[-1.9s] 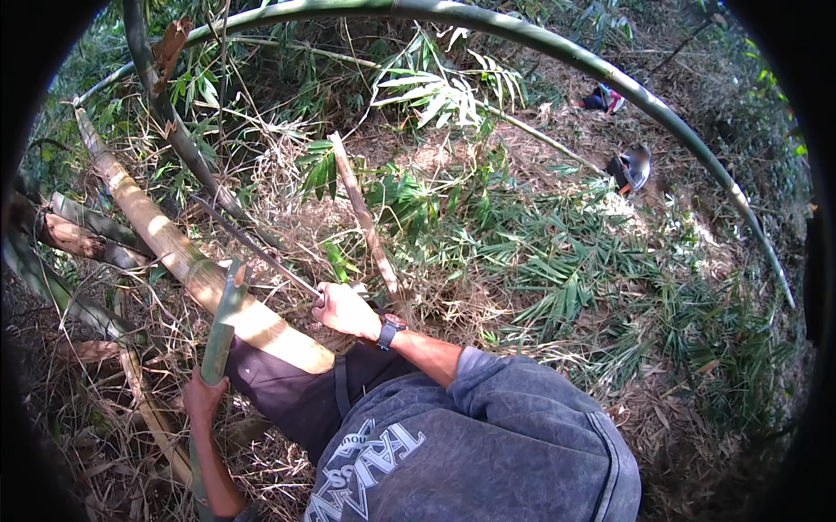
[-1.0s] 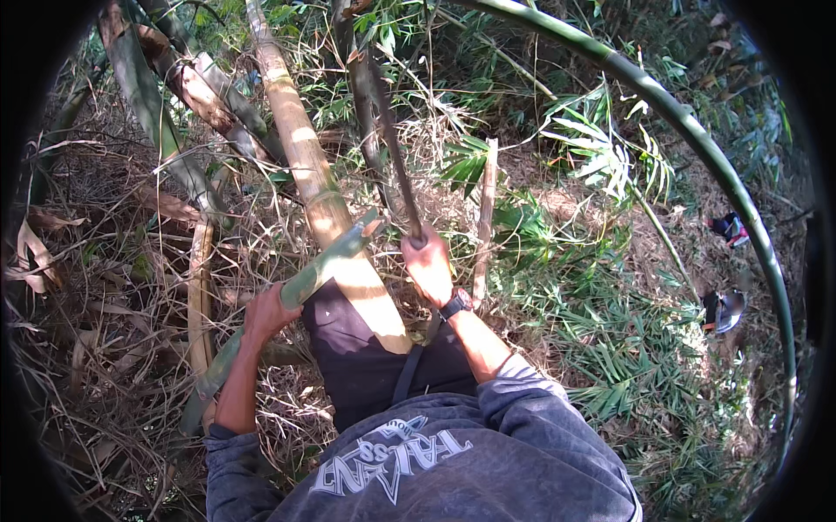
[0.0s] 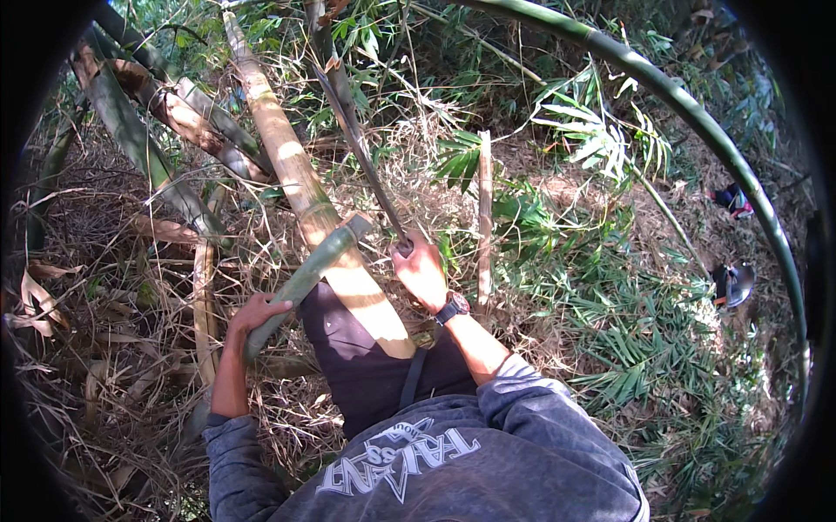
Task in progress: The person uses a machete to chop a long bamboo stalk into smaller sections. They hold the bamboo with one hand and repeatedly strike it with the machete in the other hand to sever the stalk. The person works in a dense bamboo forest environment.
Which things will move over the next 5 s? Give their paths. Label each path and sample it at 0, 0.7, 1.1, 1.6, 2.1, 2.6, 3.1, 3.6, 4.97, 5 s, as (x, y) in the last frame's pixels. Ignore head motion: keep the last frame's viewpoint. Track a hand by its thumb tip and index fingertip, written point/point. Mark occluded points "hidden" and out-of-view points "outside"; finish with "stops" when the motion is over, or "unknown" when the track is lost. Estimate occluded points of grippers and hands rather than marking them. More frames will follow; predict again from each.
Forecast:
machete: (364, 163) (367, 120) (422, 234) (410, 229) (380, 171) (425, 218) (391, 217) (356, 285) (449, 207) (457, 203)
green bamboo section: (270, 317) (268, 322) (269, 319) (272, 317) (272, 318) (274, 329) (283, 331) stops
left hand: (291, 306)/(284, 303) (274, 279)/(279, 303) (272, 273)/(281, 293) (275, 275)/(283, 301) (275, 274)/(289, 298) (299, 297)/(285, 306) (316, 321)/(291, 308) (307, 316)/(290, 302) (295, 332)/(278, 320) (295, 333)/(279, 321)
right hand: (399, 256)/(406, 243) (380, 227)/(387, 223) (448, 278)/(455, 275) (438, 274)/(444, 272) (412, 249)/(417, 247) (459, 284)/(465, 282) (433, 285)/(439, 279) (431, 310)/(437, 295) (482, 257)/(493, 252) (483, 258)/(493, 254)

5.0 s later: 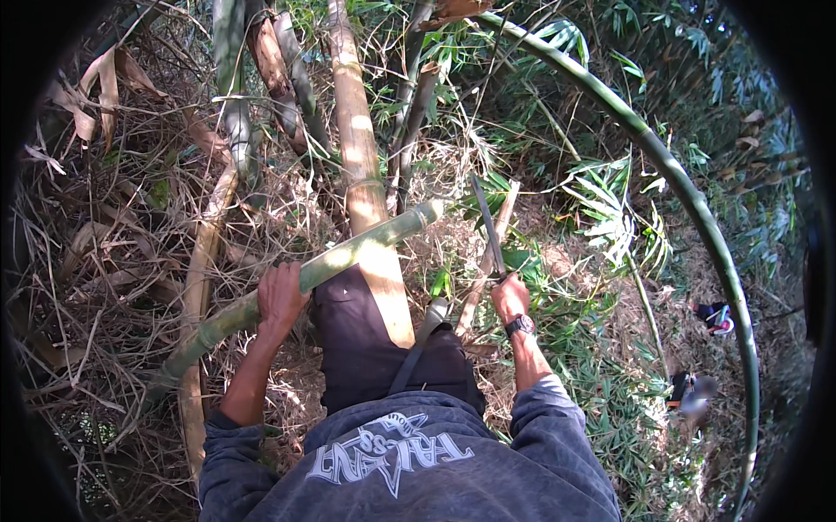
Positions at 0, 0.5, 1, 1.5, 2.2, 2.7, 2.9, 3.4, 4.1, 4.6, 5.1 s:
machete: (490, 230) (482, 225) (447, 236) (416, 270) (475, 229) (500, 231) (410, 276) (397, 283) (498, 228) (506, 228) (462, 231)
green bamboo section: (291, 284) (290, 283) (291, 299) (298, 298) (298, 297) (298, 299) (298, 301) (298, 305) stops
left hand: (305, 290)/(295, 272) (296, 303)/(289, 273) (299, 312)/(295, 278) (303, 319)/(296, 281) (305, 310)/(296, 286) (310, 312)/(301, 283) (306, 321)/(298, 291) stops
right hand: (496, 283)/(505, 283) (505, 281)/(509, 280) (494, 291)/(501, 289) (480, 310)/(485, 304) (495, 286)/(503, 284) (513, 287)/(518, 287) (485, 308)/(492, 303) (479, 305)/(485, 303) (501, 287)/(511, 289) (514, 280)/(518, 280) (492, 288)/(498, 283)

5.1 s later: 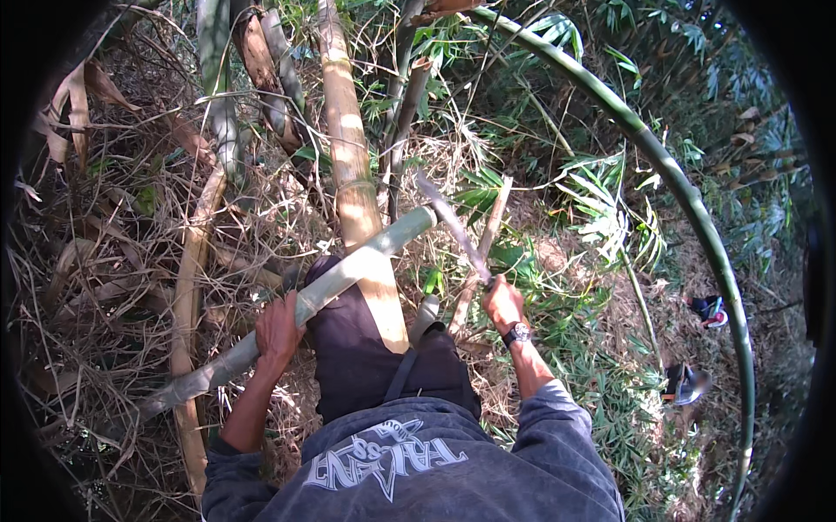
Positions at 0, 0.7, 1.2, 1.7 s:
machete: (457, 231) (435, 240) (411, 255) (434, 237)

